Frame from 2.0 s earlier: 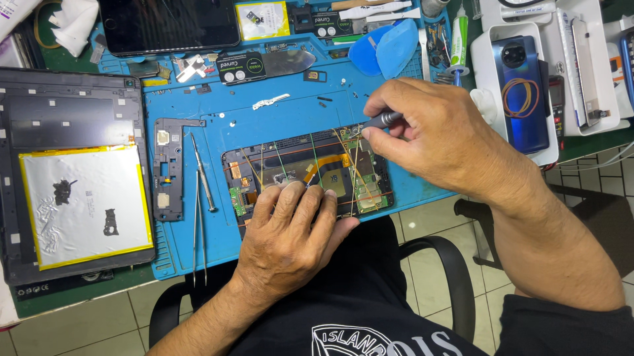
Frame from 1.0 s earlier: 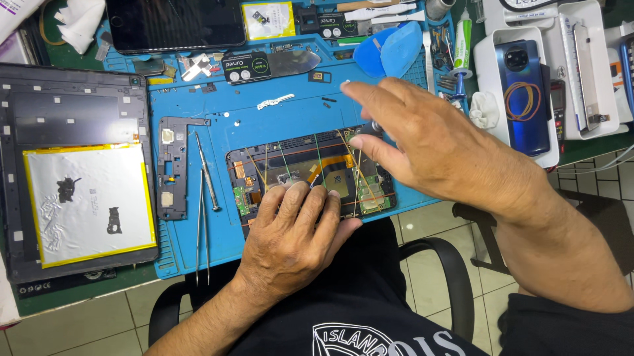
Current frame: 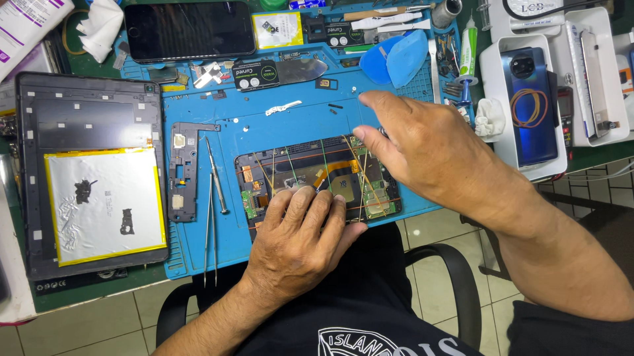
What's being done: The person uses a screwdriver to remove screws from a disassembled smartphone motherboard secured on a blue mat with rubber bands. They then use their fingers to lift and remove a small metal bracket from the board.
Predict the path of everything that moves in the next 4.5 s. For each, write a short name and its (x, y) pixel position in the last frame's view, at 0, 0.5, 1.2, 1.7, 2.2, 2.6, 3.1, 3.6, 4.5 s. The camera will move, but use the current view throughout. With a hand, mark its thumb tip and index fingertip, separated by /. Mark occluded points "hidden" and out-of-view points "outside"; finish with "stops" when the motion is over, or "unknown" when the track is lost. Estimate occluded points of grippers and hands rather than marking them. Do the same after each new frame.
silver precision screwdriver: (402, 111) (414, 101) (403, 83) (419, 82) (440, 130) (398, 177) (396, 175) (398, 173) (403, 169)
left hand: (368, 222)/(338, 200) (370, 222)/(337, 200) (369, 222)/(338, 200) (369, 223)/(338, 199) (374, 230)/(340, 205) (353, 215)/(331, 200) (381, 248)/(351, 186) (379, 244)/(348, 183) (381, 242)/(347, 181)
right hand: (359, 137)/(363, 98) (391, 107)/(400, 63) (387, 84)/(398, 63) (401, 80)/(417, 60) (420, 124)/(435, 105) (383, 175)/(393, 156) (380, 172)/(390, 155) (382, 170)/(392, 153) (389, 162)/(397, 153)

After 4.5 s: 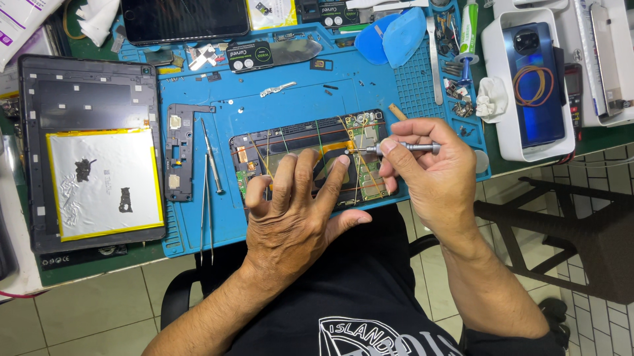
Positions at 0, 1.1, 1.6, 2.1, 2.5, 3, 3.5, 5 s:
silver precision screwdriver: (398, 148) (437, 192) (434, 192) (436, 194) (435, 194) (436, 193) (434, 193) (400, 194)
left hand: (374, 220)/(340, 160) (372, 215)/(344, 180) (385, 236)/(368, 191) (395, 243)/(383, 192) (396, 242)/(383, 192) (393, 240)/(373, 192) (386, 232)/(369, 191) (376, 220)/(365, 192)
right hand: (384, 141)/(392, 132) (423, 186)/(433, 175) (422, 189)/(434, 176) (423, 189)/(435, 176) (424, 191)/(437, 177) (425, 189)/(438, 176) (422, 190)/(435, 175) (377, 210)/(393, 171)

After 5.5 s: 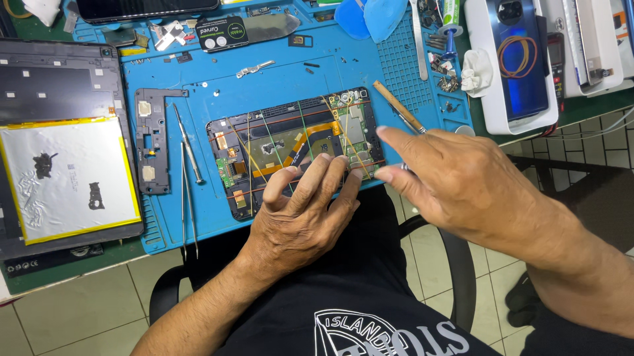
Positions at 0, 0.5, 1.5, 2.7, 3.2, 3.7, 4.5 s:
silver precision screwdriver: (398, 168) (394, 171) (389, 173) (403, 135) (379, 135) (410, 152) (414, 164)
left hand: (353, 191)/(357, 174) (343, 192)/(357, 174) (341, 193)/(357, 175) (315, 181)/(309, 170) (318, 178)/(310, 167) (328, 184)/(316, 171) (338, 189)/(353, 176)
right hand: (382, 178)/(385, 131) (401, 187)/(372, 134) (388, 192)/(370, 147) (384, 136)/(395, 126) (363, 136)/(372, 126) (392, 150)/(403, 143) (398, 161)/(408, 156)

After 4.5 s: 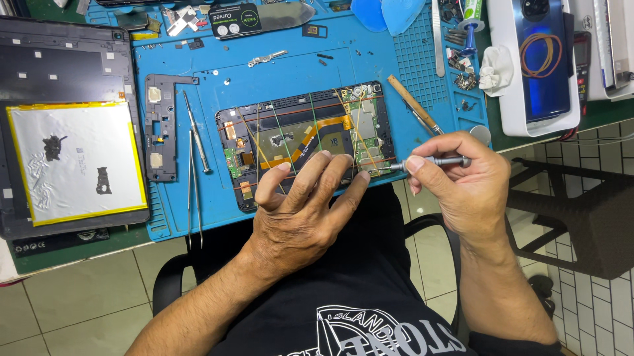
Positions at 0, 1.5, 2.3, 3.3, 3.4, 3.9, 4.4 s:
silver precision screwdriver: (424, 163) (416, 168) (413, 171) (380, 178) (375, 178) (377, 176) (379, 173)
left hand: (345, 185)/(361, 173) (345, 184)/(361, 180) (345, 191)/(360, 183) (345, 195)/(356, 184) (342, 196)/(356, 185) (341, 193)/(356, 184) (346, 193)/(359, 181)
right hand: (407, 159)/(418, 155) (400, 166)/(410, 157) (399, 168)/(410, 160) (365, 203)/(368, 148) (387, 192)/(352, 150) (372, 182)/(374, 159) (365, 188)/(370, 144)

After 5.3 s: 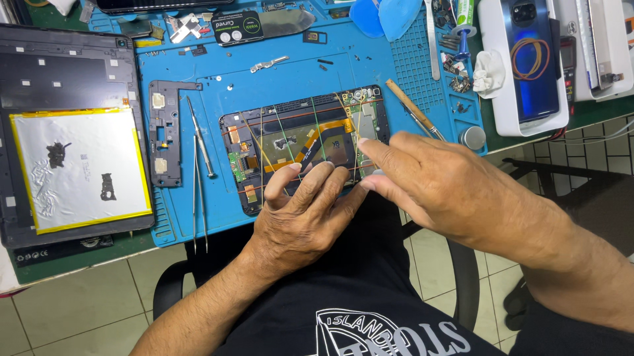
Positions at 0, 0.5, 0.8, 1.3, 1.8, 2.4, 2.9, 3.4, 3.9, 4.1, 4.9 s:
silver precision screwdriver: (379, 173) (377, 174) (380, 176) (380, 175) (434, 102) (436, 61) (450, 64) (449, 79) stops
left hand: (349, 194)/(367, 182) (351, 195)/(365, 181) (349, 195)/(365, 185) (351, 194)/(366, 184) (353, 193)/(365, 184) (356, 193)/(364, 179) (355, 190)/(363, 179) (363, 188)/(362, 181) (372, 213)/(356, 196) stops
right hand: (371, 187)/(363, 147) (377, 192)/(355, 142) (379, 193)/(353, 136) (376, 193)/(357, 139) (416, 105)/(433, 57) (422, 53)/(449, 21) (440, 56)/(474, 25) (439, 72)/(471, 43) stops

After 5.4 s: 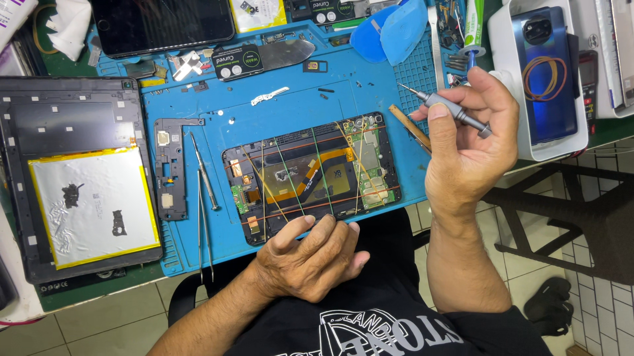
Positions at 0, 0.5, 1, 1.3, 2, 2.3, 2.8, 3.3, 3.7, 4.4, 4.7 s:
silver precision screwdriver: (449, 109) (447, 108) (444, 108) (443, 108) (444, 108) (444, 109) (444, 109) (444, 109) (444, 110) (438, 112) (436, 112)
left hand: (368, 254)/(353, 231) (368, 251)/(353, 232) (366, 253)/(350, 235) (365, 254)/(347, 233) (365, 256)/(346, 241) (366, 255)/(348, 237) (365, 255)/(350, 236) (367, 255)/(350, 237) (366, 254)/(349, 241) (356, 290)/(341, 268) (334, 307)/(320, 283)
right hand: (439, 102)/(470, 74) (437, 101)/(467, 75) (434, 102)/(464, 75) (437, 100)/(463, 74) (436, 101)/(465, 74) (436, 103)/(465, 75) (437, 102)/(465, 75) (435, 103)/(464, 77) (437, 103)/(463, 77) (430, 103)/(455, 77) (428, 104)/(451, 79)

